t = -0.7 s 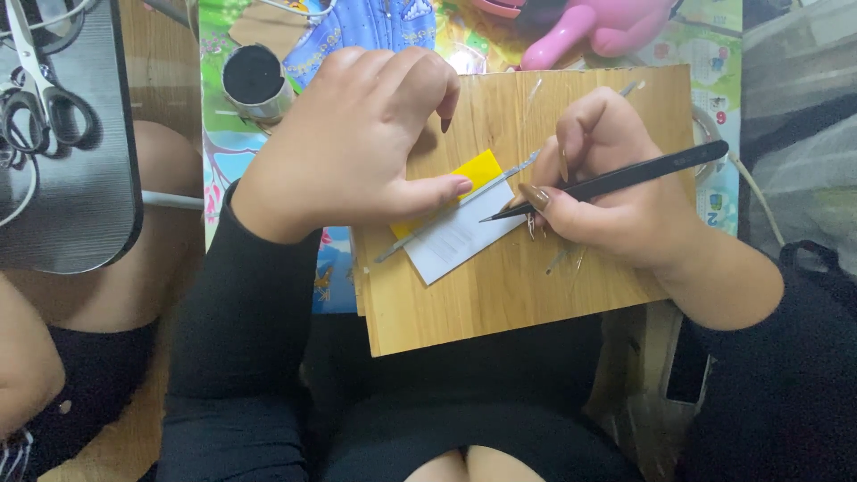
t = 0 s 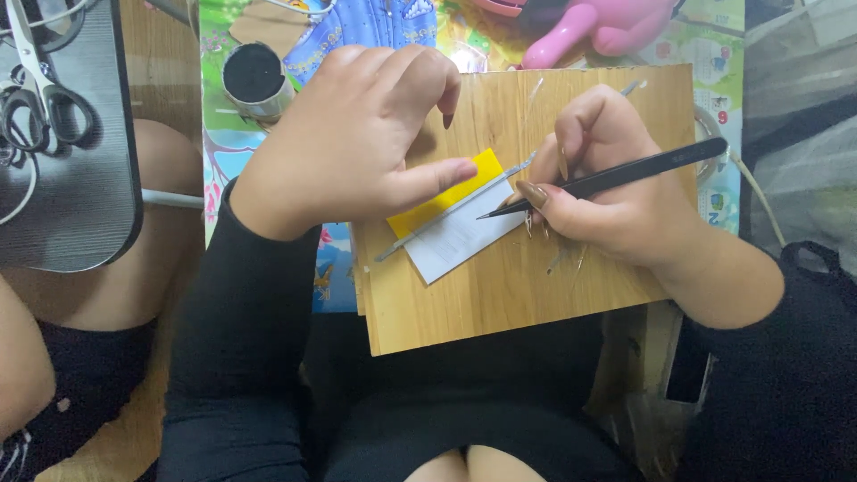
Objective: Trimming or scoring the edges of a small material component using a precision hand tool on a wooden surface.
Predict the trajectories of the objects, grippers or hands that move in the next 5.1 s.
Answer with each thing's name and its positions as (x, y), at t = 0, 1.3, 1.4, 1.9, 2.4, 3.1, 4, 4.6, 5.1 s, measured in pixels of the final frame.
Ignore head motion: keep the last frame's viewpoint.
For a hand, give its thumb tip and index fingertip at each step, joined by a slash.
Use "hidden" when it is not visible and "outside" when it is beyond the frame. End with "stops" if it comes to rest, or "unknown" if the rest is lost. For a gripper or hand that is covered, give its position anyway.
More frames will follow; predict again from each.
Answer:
black precision tweezers: (603, 181) (574, 163) (574, 163) (574, 162) (575, 162) (574, 162) (576, 163) (600, 172) (587, 171)
left hand: (472, 168)/(436, 113) (472, 141)/(434, 115) (472, 141)/(435, 114) (472, 142)/(436, 113) (472, 140)/(435, 115) (472, 144)/(435, 115) (455, 203)/(438, 120) (473, 176)/(436, 122) (471, 156)/(433, 118)
right hand: (531, 192)/(569, 156) (510, 191)/(543, 146) (511, 190)/(544, 146) (511, 192)/(540, 146) (513, 188)/(542, 144) (513, 189)/(544, 145) (515, 187)/(549, 144) (530, 185)/(564, 143) (523, 193)/(553, 149)

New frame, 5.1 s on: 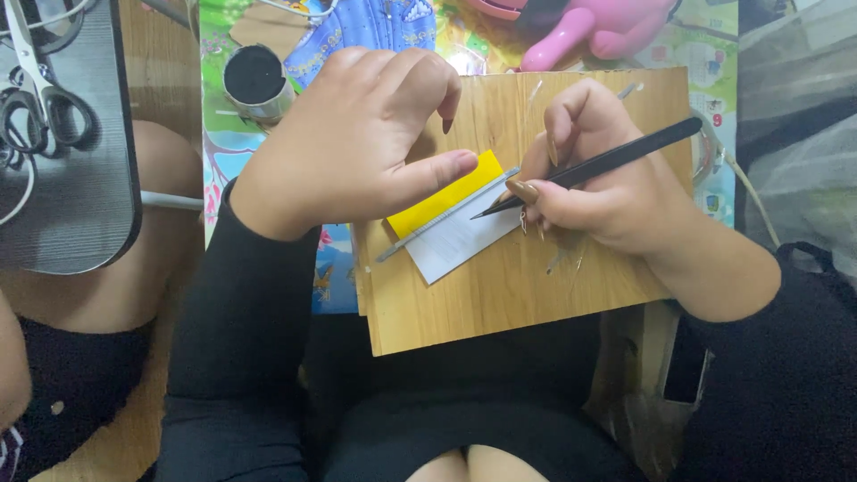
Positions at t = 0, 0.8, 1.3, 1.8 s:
left hand: (473, 155)/(435, 118) (474, 158)/(435, 118) (476, 157)/(436, 118) (467, 192)/(440, 120)

